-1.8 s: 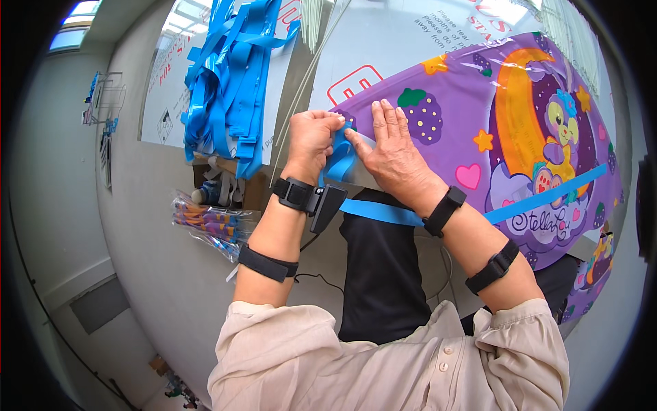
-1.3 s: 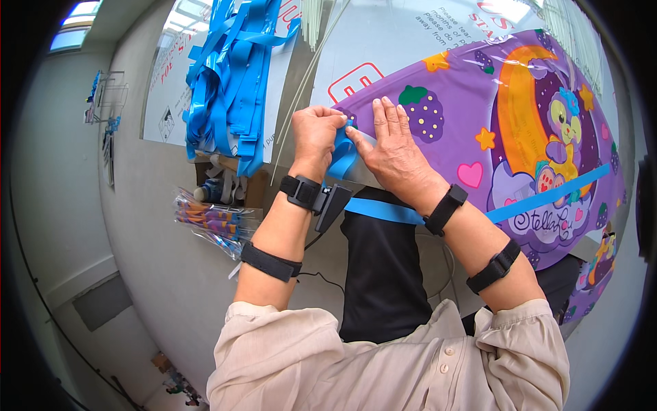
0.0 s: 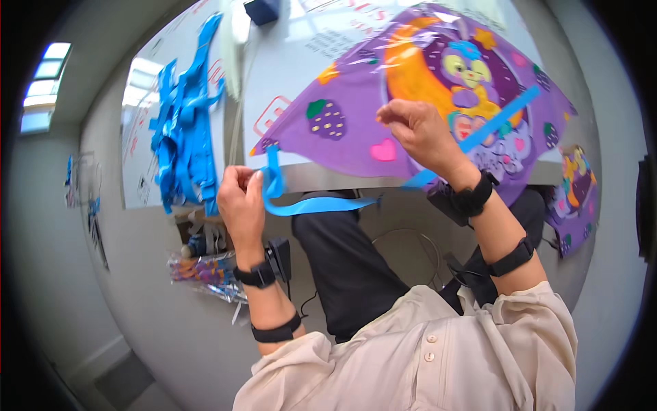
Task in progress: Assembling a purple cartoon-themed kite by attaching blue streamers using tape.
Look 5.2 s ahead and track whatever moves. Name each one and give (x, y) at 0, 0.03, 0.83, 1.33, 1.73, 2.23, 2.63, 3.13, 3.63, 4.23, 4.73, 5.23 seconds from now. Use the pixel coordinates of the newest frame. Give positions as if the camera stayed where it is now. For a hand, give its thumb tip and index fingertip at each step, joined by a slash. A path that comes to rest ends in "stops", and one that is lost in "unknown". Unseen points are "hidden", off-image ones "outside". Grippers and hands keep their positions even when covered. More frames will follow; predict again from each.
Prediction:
purple cartoon kite: (452, 101) (452, 101) (413, 113) (343, 114) (333, 111) stops
narrow blue streamer: (477, 137) (477, 137) (477, 137) (477, 137) (395, 166) (439, 177) (398, 194) (404, 193) (404, 190) (409, 193) (441, 160) (478, 137)
narrow blue streamer: hidden hidden hidden hidden hidden hidden hidden hidden hidden hidden (406, 131) (166, 111)
left hand: (267, 170)/(258, 169) (286, 168)/(278, 164) (249, 106)/(246, 101) (309, 82)/(304, 67) (396, 142)/(390, 136) (456, 157)/(448, 151) (468, 151)/(462, 158) (473, 165)/(485, 162) (469, 171)/(486, 158) (480, 168)/(479, 164) (376, 121)/(386, 127) (66, 59)/(65, 55)
right hand: (395, 123)/(383, 113) (411, 131)/(400, 122) (460, 146)/(455, 140) (424, 168)/(421, 155) (450, 140)/(443, 141) (462, 153)/(460, 149) (479, 157)/(476, 159) (498, 142)/(491, 163) (491, 151)/(488, 163) (490, 156)/(487, 166) (495, 165)/(497, 164) (582, 190)/(577, 159)

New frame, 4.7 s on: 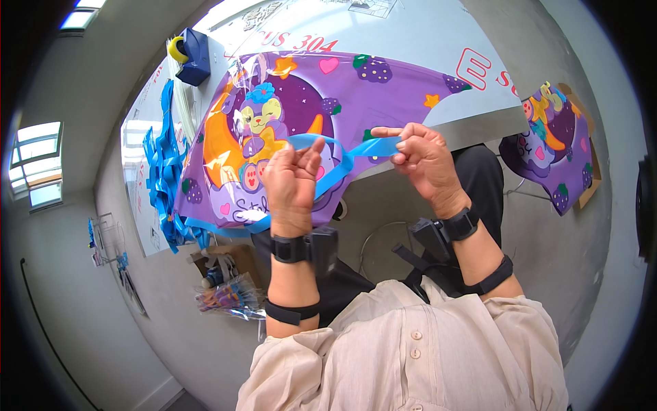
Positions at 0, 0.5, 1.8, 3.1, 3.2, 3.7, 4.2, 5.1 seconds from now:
narrow blue streamer: (354, 154) (429, 112) (385, 118) (367, 120) (367, 119) (236, 140) (216, 169) (249, 153)
narrow blue streamer: (313, 140) (151, 177) (157, 141) (159, 165) (160, 166) (178, 162) (178, 159) (172, 179)
left hand: (282, 143)/(293, 144) (67, 160)/(65, 156) (136, 143)/(132, 130) (133, 168)/(132, 162) (128, 172)/(129, 166) (140, 170)/(148, 158) (159, 169)/(148, 160) (151, 255)/(165, 251)
right hand: (402, 140)/(402, 138) (552, 127)/(539, 94) (427, 227)/(436, 224) (377, 252)/(375, 253) (375, 253)/(373, 253) (196, 95)/(201, 98) (180, 167)/(169, 165) (165, 126)/(168, 127)

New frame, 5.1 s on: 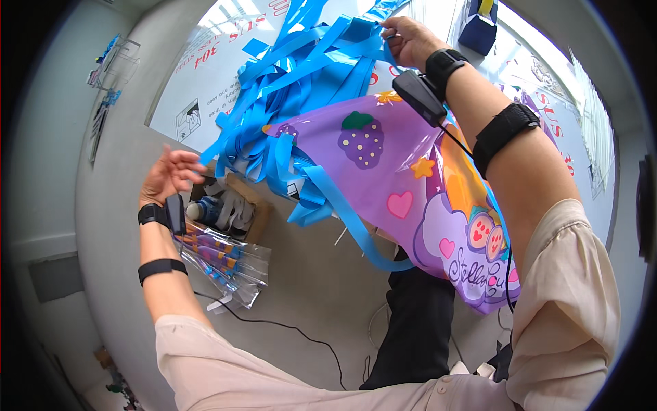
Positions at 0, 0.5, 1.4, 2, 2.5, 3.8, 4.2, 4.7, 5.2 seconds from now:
purple cartoon kite: (472, 190) (472, 190) (472, 190) (472, 190) (472, 190) (472, 190) (472, 190) (478, 194) (485, 200)
narrow blue streamer: (493, 200) (531, 160) (562, 311) (550, 359) (535, 346) (543, 367) (548, 365) (538, 341) (548, 313)
narrow blue streamer: (293, 74) (279, 80) hidden hidden hidden hidden hidden hidden hidden
left hand: (168, 147)/(193, 158) (171, 165)/(198, 155) (578, 271)/(585, 243) (558, 354)/(552, 353) (547, 351)/(544, 351) (554, 353)/(559, 343) (550, 365)/(555, 359) (560, 269)/(574, 250) (559, 267)/(574, 255)
right hand: (378, 19)/(386, 26) (338, 86)/(324, 68) (594, 280)/(591, 273) (583, 348)/(583, 345) (562, 335)/(559, 330) (566, 339)/(554, 355) (554, 358)/(550, 359) (560, 318)/(558, 322) (568, 296)/(565, 298)

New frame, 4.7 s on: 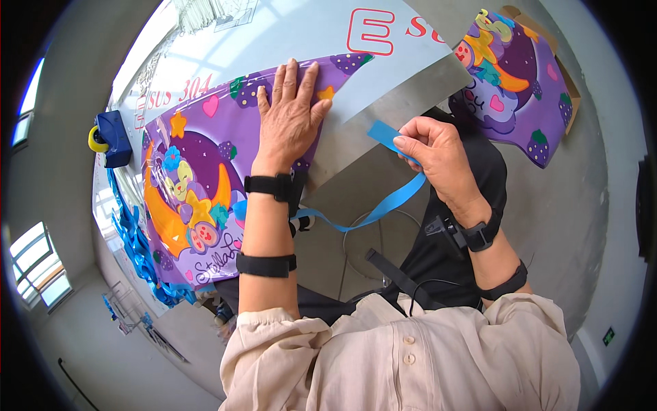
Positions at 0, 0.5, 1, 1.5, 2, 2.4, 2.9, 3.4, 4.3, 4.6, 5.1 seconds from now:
narrow blue streamer: (370, 218) (369, 164) (373, 164) (374, 164) (375, 164) (369, 165) (328, 191) (313, 215) (320, 217) (318, 221) (295, 218)
left hand: (327, 101)/(310, 66) (322, 103)/(318, 66) (326, 123)/(339, 93) (322, 126)/(349, 94) (325, 125)/(351, 92) (326, 125)/(349, 92) (266, 121)/(268, 95) (100, 168)/(101, 165) (112, 161)/(111, 165) (117, 158)/(120, 160) (160, 96)/(162, 97)
right hand: (395, 139)/(400, 145) (379, 96)/(382, 104) (370, 93)/(373, 107) (371, 94)/(374, 110) (371, 96)/(375, 108) (378, 118)/(365, 92) (372, 117)/(362, 91) (393, 114)/(374, 87) (403, 118)/(375, 86) (406, 119)/(378, 87) (384, 116)/(367, 90)

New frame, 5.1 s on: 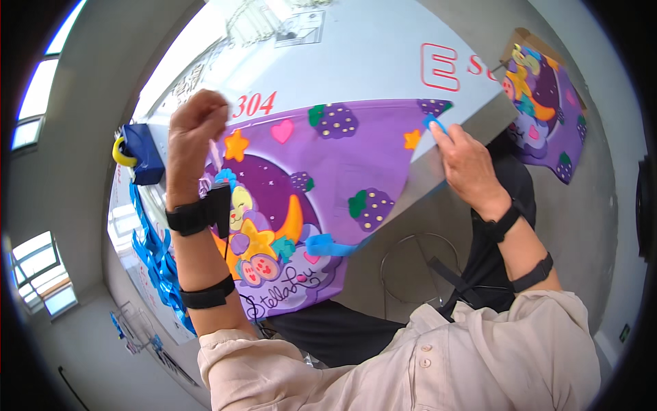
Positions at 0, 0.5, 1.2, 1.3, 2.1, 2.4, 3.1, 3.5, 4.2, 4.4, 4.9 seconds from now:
purple cartoon kite: (257, 231) (257, 231) (257, 231) (257, 231) (257, 231) (257, 231) (251, 232) (254, 226) (292, 125) (287, 123) (281, 117)
narrow blue streamer: (354, 248) (396, 208) (393, 210) (393, 211) (394, 208) (392, 210) (413, 198) (413, 198) (413, 198) (413, 198) (458, 168)
left hand: (221, 111)/(223, 112) (421, 112)/(420, 112) (418, 114)/(418, 111) (418, 114)/(418, 111) (405, 114)/(397, 97) (400, 111)/(396, 97) (350, 183)/(340, 182) (247, 265)/(231, 257) (284, 171)/(257, 149) (276, 165)/(251, 144) (294, 293)/(277, 282)
right hand: (450, 150)/(436, 125) (440, 147)/(433, 129) (439, 143)/(435, 132) (438, 143)/(435, 133) (440, 143)/(431, 131) (439, 146)/(432, 131) (419, 119)/(424, 101) (406, 102)/(414, 90) outside (400, 51)/(410, 40) (462, 165)/(460, 170)

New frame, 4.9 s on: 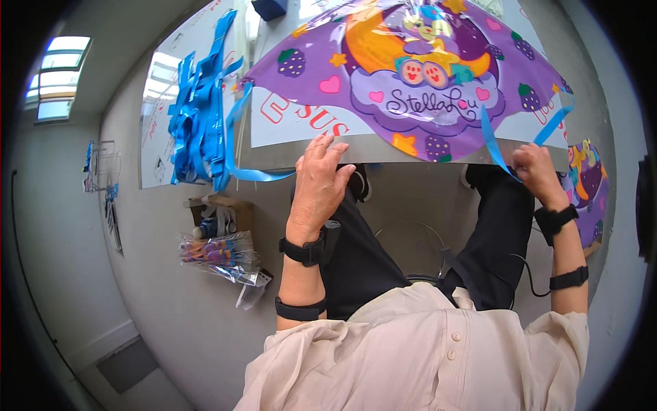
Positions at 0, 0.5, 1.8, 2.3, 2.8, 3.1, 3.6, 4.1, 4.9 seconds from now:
narrow blue streamer: (515, 173) (555, 200) (548, 134) stops
pile of blue streamers: (202, 118) (202, 118) (202, 118) (196, 129) (190, 131) (186, 127) (162, 126) stops
wide blue streamer: hidden hidden hidden hidden hidden (194, 121) (206, 95) (224, 80) (254, 163)
left hand: (346, 167)/(341, 146) (268, 199)/(264, 193) (206, 150)/(190, 142) (205, 157)/(201, 159) (199, 150)/(198, 142) (192, 141)/(191, 141) (227, 121)/(219, 133) (222, 118)/(218, 104) (225, 82)/(224, 69)
right hand: (524, 167)/(521, 169) (547, 231)/(544, 232) (409, 218)/(406, 215) (404, 214)/(401, 212) (404, 214)/(401, 212) (394, 207)/(390, 205) (239, 108)/(245, 129) (240, 109)/(238, 114) (306, 207)/(310, 221)

